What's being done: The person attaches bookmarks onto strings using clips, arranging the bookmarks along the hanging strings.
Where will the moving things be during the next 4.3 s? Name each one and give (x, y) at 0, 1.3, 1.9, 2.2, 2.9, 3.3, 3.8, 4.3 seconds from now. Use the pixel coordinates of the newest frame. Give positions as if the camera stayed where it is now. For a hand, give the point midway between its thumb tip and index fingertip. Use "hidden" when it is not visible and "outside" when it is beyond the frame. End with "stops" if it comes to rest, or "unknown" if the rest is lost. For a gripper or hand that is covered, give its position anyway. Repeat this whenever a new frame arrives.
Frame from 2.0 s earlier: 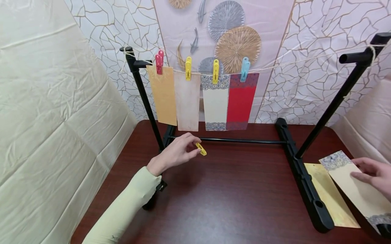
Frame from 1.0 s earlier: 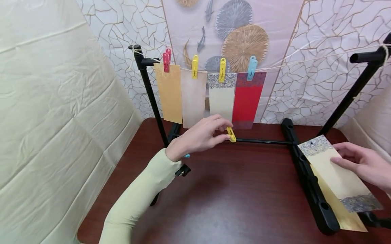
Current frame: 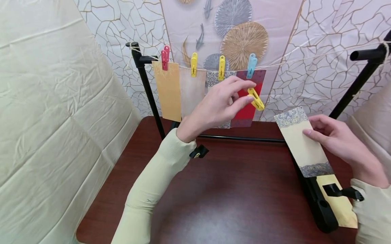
yellow clothespin: (256, 100) (287, 57) (287, 55) (287, 59) (288, 59) (287, 67) (285, 69) (286, 65)
cream bookmark with patterned ends: (303, 142) (286, 109) (282, 103) (282, 102) (282, 100) (283, 100) (279, 103) (281, 100)
left hand: (257, 96) (293, 49) (295, 46) (296, 51) (299, 48) (293, 58) (294, 62) (290, 60)
right hand: (305, 128) (296, 99) (291, 92) (291, 91) (293, 88) (292, 88) (289, 92) (289, 99)

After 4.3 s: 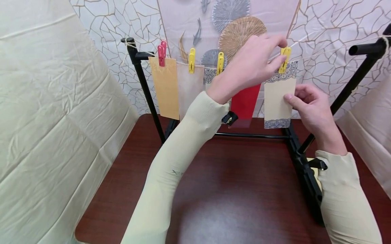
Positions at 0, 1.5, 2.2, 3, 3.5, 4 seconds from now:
mottled golden yellow bookmark: (316, 175) (316, 175) (316, 175) (316, 175) (316, 175) (329, 186)
left hand: (289, 55) (213, 90) (194, 110) (188, 128) (189, 137) (188, 142)
right hand: (288, 95) (324, 134) (322, 150) (327, 162) (326, 166) (327, 173)

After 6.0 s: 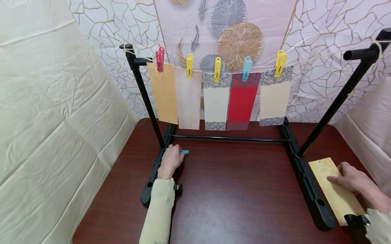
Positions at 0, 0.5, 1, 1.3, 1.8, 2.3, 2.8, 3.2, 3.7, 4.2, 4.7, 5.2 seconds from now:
light blue clothespin: (183, 152) (188, 145) (196, 148) (201, 146) (206, 144) (216, 142) (227, 134) (236, 119) (253, 109) (267, 95) (279, 72) (289, 54)
mottled golden yellow bookmark: hidden hidden (345, 182) (348, 180) (347, 180) (331, 168) (318, 155) (314, 146) (313, 137) (312, 127) (314, 118) (312, 112)
left hand: (186, 153) (194, 145) (199, 146) (204, 146) (209, 142) (217, 137) (229, 126) (241, 114) (258, 106) (272, 91) (285, 65) (297, 46)

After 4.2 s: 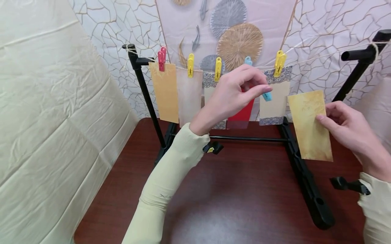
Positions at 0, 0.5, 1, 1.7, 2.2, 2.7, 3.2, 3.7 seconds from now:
light blue clothespin: (266, 94) (278, 71) (288, 54) (305, 55) (311, 55) (308, 63) (309, 68) hidden
mottled golden yellow bookmark: (310, 126) (312, 117) (311, 112) (310, 103) (309, 99) (307, 100) (307, 100) hidden
left hand: (272, 90) (284, 65) (296, 47) (312, 45) (320, 44) (318, 52) (320, 60) unknown
right hand: (321, 115) (322, 107) (323, 101) (322, 93) (321, 91) stops

